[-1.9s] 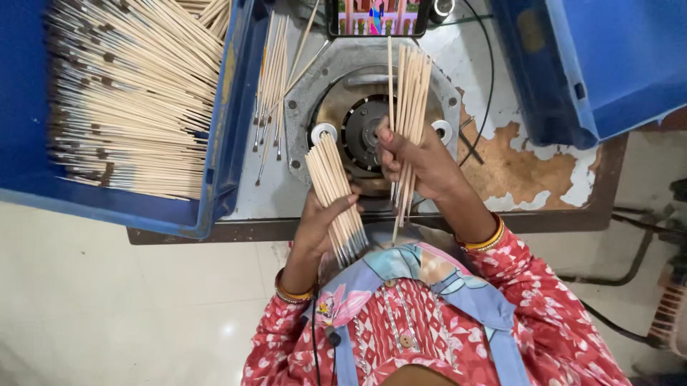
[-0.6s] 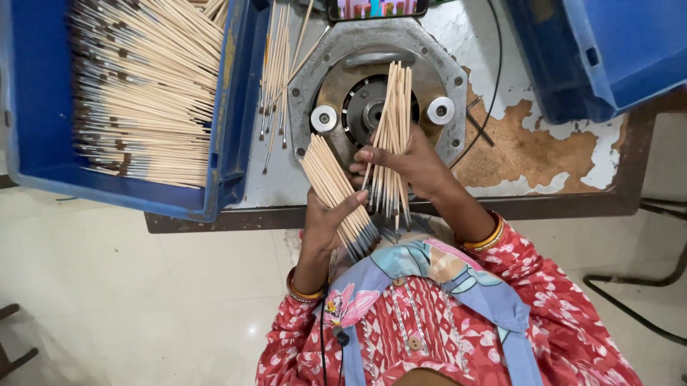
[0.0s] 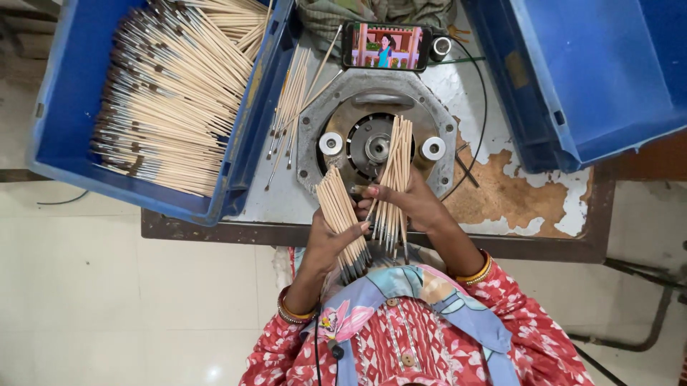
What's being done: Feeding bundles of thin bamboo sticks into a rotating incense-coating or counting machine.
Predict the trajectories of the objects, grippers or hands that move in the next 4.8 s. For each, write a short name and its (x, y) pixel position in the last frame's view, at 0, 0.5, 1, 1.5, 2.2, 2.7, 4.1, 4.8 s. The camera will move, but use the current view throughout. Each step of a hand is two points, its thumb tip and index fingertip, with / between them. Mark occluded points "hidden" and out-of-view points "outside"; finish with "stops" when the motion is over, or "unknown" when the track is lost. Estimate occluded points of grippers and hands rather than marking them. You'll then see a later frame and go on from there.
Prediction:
thick bundle of wooden brush sticks: (342, 223) (326, 221) (144, 104) (170, 80) (175, 121) (99, 54) (331, 255) (316, 239)
loose bundle of wooden brush sticks: (394, 184) (435, 181) (627, 133) (595, 127) (603, 135) (596, 135) (620, 129) (620, 129)
left hand: (364, 225)/(358, 201) (337, 209)/(334, 194) (165, 113)/(128, 89) (181, 92)/(189, 59) (179, 120)/(178, 109) (127, 34)/(71, 3) (337, 236)/(334, 211) (308, 209)/(313, 204)
right hand: (375, 190)/(378, 176) (418, 207)/(416, 197) (645, 69)/(656, 59) (595, 114)/(605, 115) (611, 122)/(614, 121) (608, 123)/(606, 121) (310, 218)/(300, 203) (455, 168)/(446, 159)

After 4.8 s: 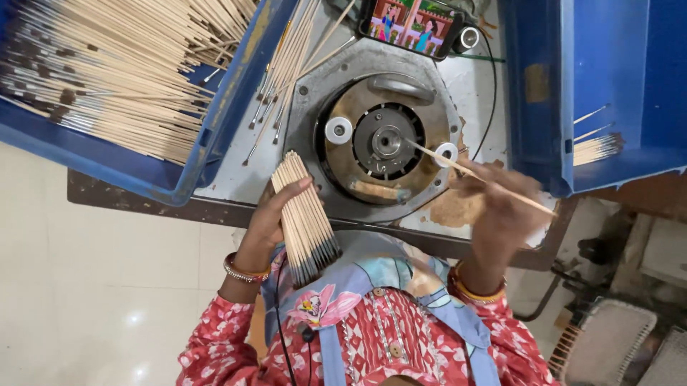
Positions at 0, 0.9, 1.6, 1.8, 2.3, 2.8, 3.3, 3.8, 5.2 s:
thick bundle of wooden brush sticks: (305, 219) (317, 218) (325, 218) (309, 225) (335, 207) (306, 224) (320, 211) (320, 226) (302, 226)
small bundle of wooden brush sticks: (481, 177) (420, 150) (435, 197) (396, 144) (373, 204) (393, 148) (449, 179) (415, 176) (391, 156)
left hand: (302, 184)/(305, 178) (331, 201)/(321, 177) (348, 208)/(341, 177) (323, 203)/(318, 185) (363, 218)/(361, 182) (317, 209)/(310, 186) (340, 199)/(330, 171) (344, 211)/(338, 183) (308, 207)/(304, 194)
right hand: (495, 181)/(481, 167) (430, 158)/(429, 149) (425, 203)/(423, 189) (413, 163)/(411, 139) (387, 212)/(386, 194) (402, 161)/(403, 143) (435, 192)/(432, 175) (395, 192)/(392, 175) (401, 165)/(397, 149)

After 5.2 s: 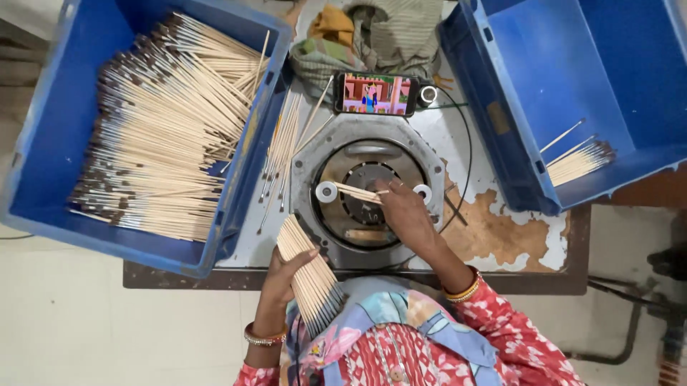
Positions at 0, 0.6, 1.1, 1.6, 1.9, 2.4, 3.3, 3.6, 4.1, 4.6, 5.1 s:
thick bundle of wooden brush sticks: (310, 274) (322, 272) (326, 261) (312, 275) (327, 260) (316, 274) (324, 265) (330, 260) (321, 266) (325, 272) (329, 259)
small bundle of wooden brush sticks: (372, 197) (377, 196) (355, 248) (373, 200) (358, 246) (372, 201) (375, 212) (389, 223) (376, 204) (374, 203) (360, 248)
left hand: (312, 256)/(308, 246) (329, 247)/(326, 235) (349, 252)/(343, 230) (318, 254)/(314, 242) (349, 258)/(347, 236) (322, 253)/(318, 242) (339, 251)/(333, 230) (347, 248)/(343, 231) (330, 251)/(325, 236) (328, 247)/(327, 235) (350, 258)/(342, 233)
right hand: (383, 203)/(376, 190) (396, 204)/(387, 183) (370, 248)/(361, 230) (387, 205)/(379, 184) (372, 250)/(366, 229) (385, 204)/(377, 188) (376, 216)/(368, 200) (397, 235)/(390, 218) (382, 211)/(371, 193) (388, 203)/(382, 185) (373, 251)/(363, 228)

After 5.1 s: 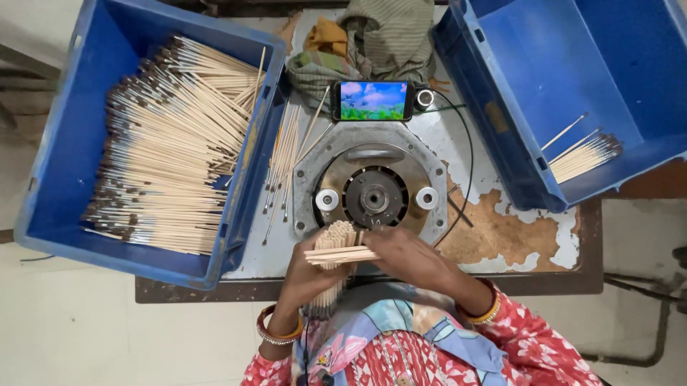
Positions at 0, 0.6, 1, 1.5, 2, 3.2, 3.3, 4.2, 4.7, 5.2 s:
small bundle of wooden brush sticks: (360, 254) (370, 210) (380, 201) (358, 243) (373, 205) (360, 255) (383, 232) (407, 221) (424, 220) (377, 208)
left hand: (351, 264)/(342, 240) (332, 260)/(328, 246) (336, 255)/(333, 243) (349, 261)/(341, 237) (322, 258)/(321, 247) (353, 260)/(350, 243) (347, 259)/(342, 245) (349, 260)/(342, 238) (339, 254)/(333, 240) (339, 261)/(332, 243)
right hand: (373, 256)/(362, 234) (378, 217)/(368, 201) (394, 209)/(389, 193) (365, 244)/(358, 223) (387, 210)/(382, 192) (377, 256)/(363, 241) (398, 242)/(385, 227) (405, 240)/(396, 221) (413, 231)/(412, 214) (386, 215)/(379, 197)

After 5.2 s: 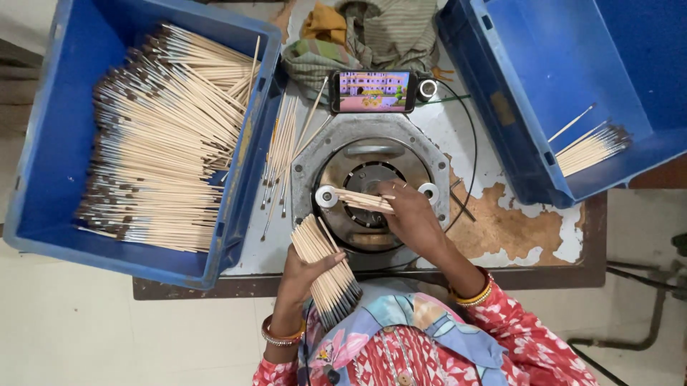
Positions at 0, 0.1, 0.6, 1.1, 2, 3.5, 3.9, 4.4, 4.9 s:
small bundle of wooden brush sticks: (376, 204) (366, 227) (381, 204) (372, 243) (400, 207) (387, 239) (389, 199) (420, 210) (382, 225)
left hand: (338, 257)/(331, 239) (347, 257)/(340, 237) (327, 252)/(327, 241) (350, 257)/(344, 233) (345, 252)/(335, 234) (352, 259)/(348, 241) (328, 254)/(323, 242) (346, 254)/(342, 240) (345, 254)/(339, 239)
right hand: (384, 210)/(377, 193) (376, 232)/(365, 212) (394, 204)/(385, 186) (391, 243)/(384, 230) (401, 216)/(396, 192) (390, 244)/(385, 230) (394, 205)/(386, 182) (407, 219)/(402, 200) (383, 225)/(369, 206)

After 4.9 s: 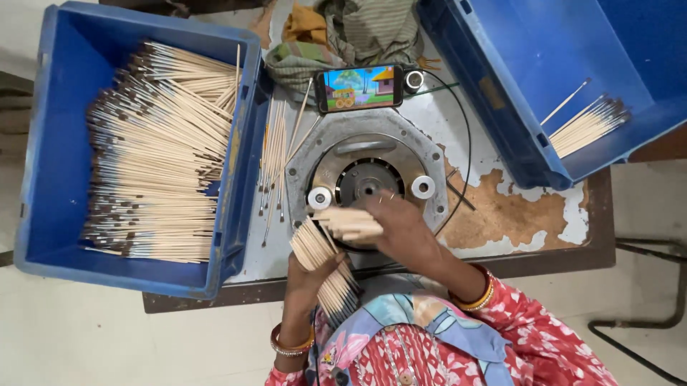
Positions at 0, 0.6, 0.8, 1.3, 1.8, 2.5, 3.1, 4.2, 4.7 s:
thick bundle of wooden brush sticks: (324, 271) (329, 264) (319, 260) (316, 265) (326, 264) (312, 274) (313, 272) (326, 269) (316, 286)
small bundle of wooden brush sticks: (357, 225) (369, 196) (381, 191) (611, 131) (521, 120) stops
single wooden brush stick: hidden hidden hidden hidden hidden hidden hidden (352, 255) (373, 195)
left hand: (339, 255)/(331, 241) (327, 249)/(325, 238) (325, 250)/(318, 235) (320, 246)/(316, 235) (326, 245)/(325, 238) (315, 254)/(311, 246) (315, 252)/(311, 244) (342, 266)/(334, 247) (313, 262)/(312, 250)
right hand: (370, 224)/(355, 206) (388, 199)/(378, 183) (392, 198)/(382, 180) (578, 126)/(574, 114) (500, 291)/(491, 289) outside/(464, 369) outside (355, 254)/(357, 244) (377, 199)/(373, 191)

